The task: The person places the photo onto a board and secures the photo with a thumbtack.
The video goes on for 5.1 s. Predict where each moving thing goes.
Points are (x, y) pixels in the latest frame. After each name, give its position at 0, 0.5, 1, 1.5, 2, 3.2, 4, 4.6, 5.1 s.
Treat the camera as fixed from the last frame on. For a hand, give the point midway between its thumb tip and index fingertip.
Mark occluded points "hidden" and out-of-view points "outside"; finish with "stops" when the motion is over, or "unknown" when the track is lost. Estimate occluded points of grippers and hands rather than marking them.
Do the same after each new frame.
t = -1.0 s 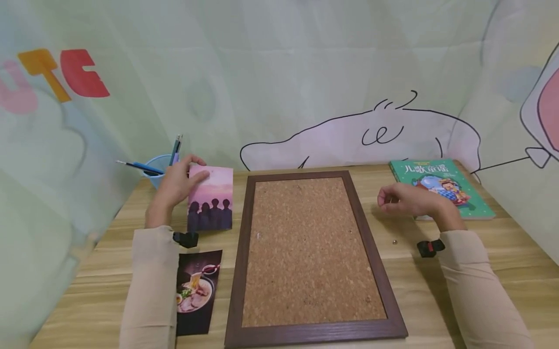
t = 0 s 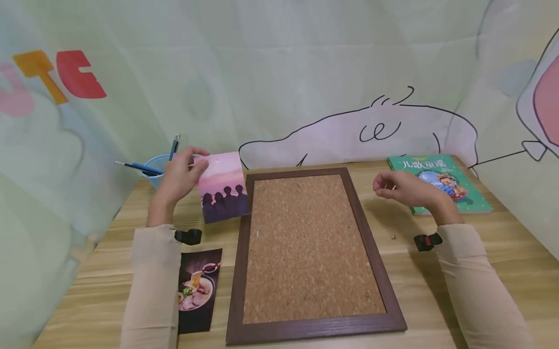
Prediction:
pink sunset silhouette photo: (222, 187) (250, 190) (270, 189) (281, 191) (287, 196) (298, 201) (299, 204) stops
left hand: (199, 159) (226, 162) (246, 162) (257, 164) (265, 167) (270, 174) (272, 180) (273, 185) (273, 185)
right hand: (363, 192) (352, 184) (341, 169) (330, 157) (313, 153) (296, 163) (288, 180) (286, 186) (287, 185)

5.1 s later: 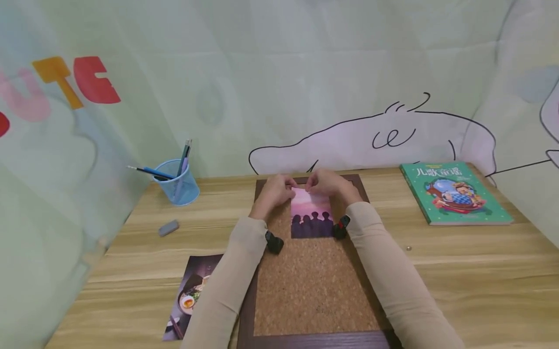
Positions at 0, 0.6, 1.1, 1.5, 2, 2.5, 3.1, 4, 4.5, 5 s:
ramen bowl photo: (191, 297) (191, 297) (191, 297) (191, 297) (191, 297) (191, 297) (191, 297) (198, 315) (199, 315) (196, 321)
left hand: (284, 190) (283, 192) (282, 193) (281, 196) (280, 202) (267, 214) (237, 235) (183, 267) (179, 264) (180, 260)
right hand: (298, 191) (300, 190) (300, 190) (305, 196) (314, 201) (334, 211) (363, 220) (394, 248) stops

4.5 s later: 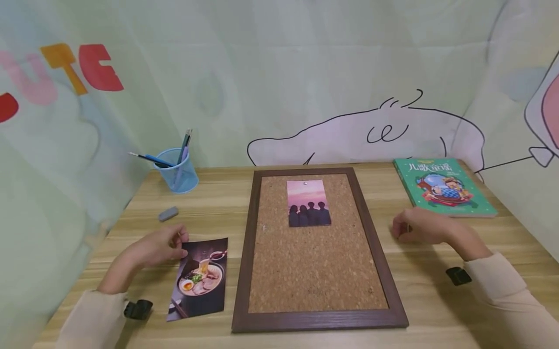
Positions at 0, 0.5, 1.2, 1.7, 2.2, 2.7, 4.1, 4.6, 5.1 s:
ramen bowl photo: (200, 278) (197, 282) (199, 282) (213, 276) (218, 275) (233, 270) (285, 262) (302, 257) (313, 253)
left hand: (179, 248) (180, 244) (183, 239) (192, 234) (199, 229) (209, 227) (251, 219) (266, 217) (274, 216)
right hand: (385, 238) (387, 238) (382, 234) (377, 231) (368, 229) (358, 224) (334, 211) (325, 209) (316, 206)

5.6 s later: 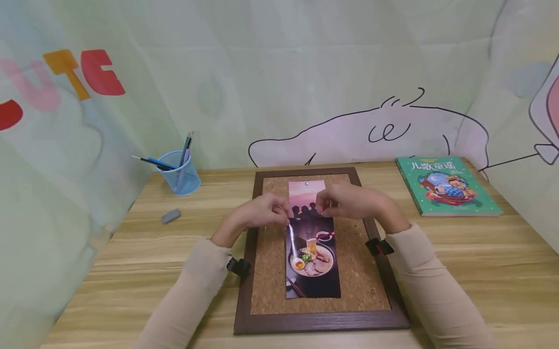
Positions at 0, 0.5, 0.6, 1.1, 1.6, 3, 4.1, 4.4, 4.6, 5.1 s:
right hand: (310, 213) (304, 223) (303, 226) (298, 234) (297, 237) (297, 234) stops

